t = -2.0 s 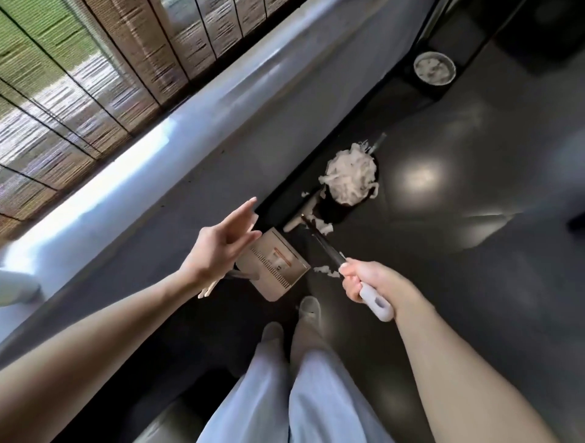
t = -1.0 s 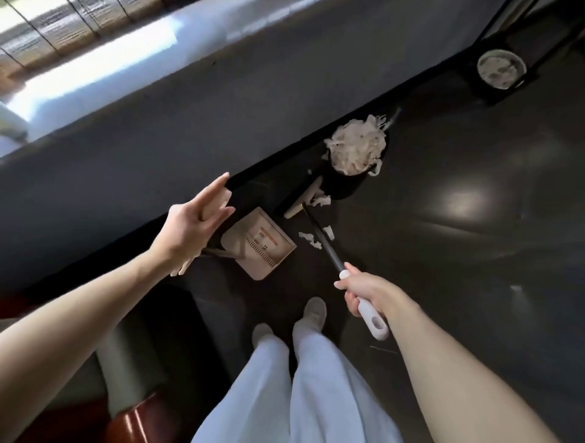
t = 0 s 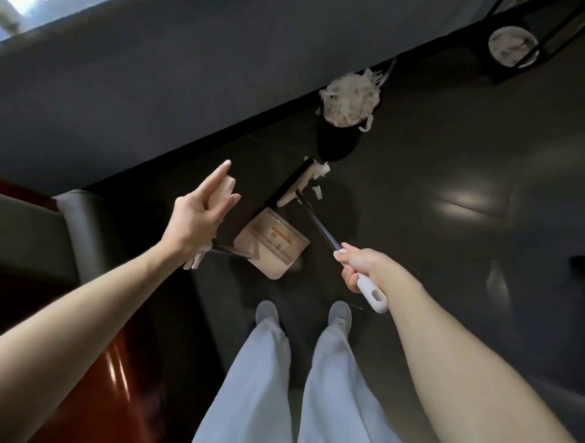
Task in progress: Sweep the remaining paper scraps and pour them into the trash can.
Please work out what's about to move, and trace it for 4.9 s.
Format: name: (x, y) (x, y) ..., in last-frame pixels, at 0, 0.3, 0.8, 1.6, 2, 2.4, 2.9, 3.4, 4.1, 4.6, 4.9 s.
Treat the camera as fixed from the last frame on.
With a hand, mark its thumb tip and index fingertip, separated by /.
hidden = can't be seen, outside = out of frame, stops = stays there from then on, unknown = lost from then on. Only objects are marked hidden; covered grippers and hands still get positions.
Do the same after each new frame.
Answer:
broom with white grip: (322, 228) (369, 250) (402, 190) (406, 219) (381, 239) (387, 267) (420, 238) (531, 221) outside outside outside
long-handled beige dustpan: (270, 243) (302, 256) (324, 269) (325, 279) (319, 260) (319, 261) (326, 251) (372, 252) (555, 68) (547, 93) (542, 106)
pile of white paper scraps: (316, 181) (374, 204) (400, 236) (400, 236) (375, 241) (393, 297) (357, 271) hidden hidden outside outside
left hand: (236, 193)/(227, 155) (274, 203)/(265, 165) (297, 222)/(287, 185) (293, 240)/(275, 205) (287, 201)/(271, 169) (287, 195)/(276, 167) (268, 200)/(261, 162) (317, 198)/(292, 110) (557, 214)/(546, 174) (534, 236)/outside (553, 237)/(528, 176)
right hand: (334, 255)/(336, 244) (395, 294)/(395, 271) (447, 231)/(436, 208) (450, 263)/(440, 226) (419, 284)/(405, 250) (451, 316)/(423, 272) (478, 308)/(463, 257) (567, 306)/(551, 250) outside outside outside

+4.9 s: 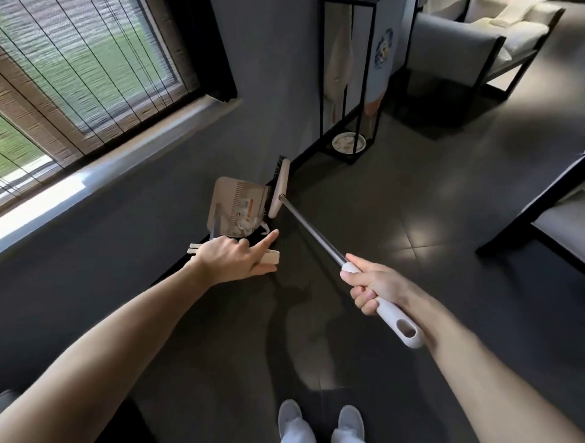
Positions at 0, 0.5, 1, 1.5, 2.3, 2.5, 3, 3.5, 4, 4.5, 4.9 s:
broom with white grip: (322, 240) (325, 244) (338, 256) (334, 254) (254, 291) (232, 286) (203, 245) (204, 271) (212, 258) (223, 245) (281, 220)
long-handled beige dustpan: (236, 209) (224, 186) (243, 215) (238, 204) (182, 371) (175, 337) (158, 284) (159, 290) (158, 301) (132, 294) (176, 232)
pile of white paper scraps: (244, 224) (234, 206) (253, 228) hidden hidden hidden hidden hidden hidden hidden hidden
left hand: (276, 263)/(271, 236) (257, 306)/(279, 268) (274, 323)/(293, 288) (270, 290)/(284, 239) (62, 304)/(38, 294) (109, 287)/(71, 269) (136, 260)/(115, 238) (129, 258)/(117, 241) (118, 271)/(110, 256) (85, 278)/(75, 246) (204, 278)/(234, 260)
right hand: (339, 275)/(342, 254) (346, 277)/(345, 258) (360, 291)/(358, 268) (355, 292)/(353, 266) (286, 318)/(280, 288) (258, 312)/(256, 287) (220, 264)/(220, 247) (230, 276)/(228, 266) (238, 275)/(239, 256) (265, 278)/(261, 251) (318, 263)/(315, 233)

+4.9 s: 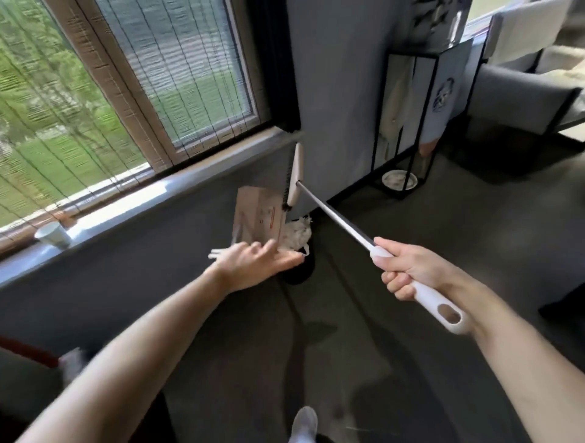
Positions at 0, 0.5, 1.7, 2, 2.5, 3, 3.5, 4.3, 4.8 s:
broom with white grip: (342, 220) (391, 250) (371, 255) (333, 234) (264, 207) (221, 200) (208, 183) (194, 180) (198, 187)
long-handled beige dustpan: (257, 216) (299, 219) (290, 212) (243, 282) (209, 315) (161, 243) (192, 223) (188, 206) (180, 205)
left hand: (271, 257)/(297, 248) (327, 282)/(326, 232) (283, 209)/(296, 170) (219, 177)/(228, 139) (171, 210)/(172, 164) (162, 198)/(166, 158) (183, 195)/(183, 156) (186, 187)/(192, 170) (184, 192)/(184, 172)
right hand: (371, 260)/(369, 238) (408, 279)/(409, 265) (382, 277)/(383, 263) (349, 198)/(326, 216) (245, 145)/(251, 83) (214, 145)/(213, 96) (209, 163)/(199, 123) (199, 171)/(183, 145) (197, 178)/(187, 152)

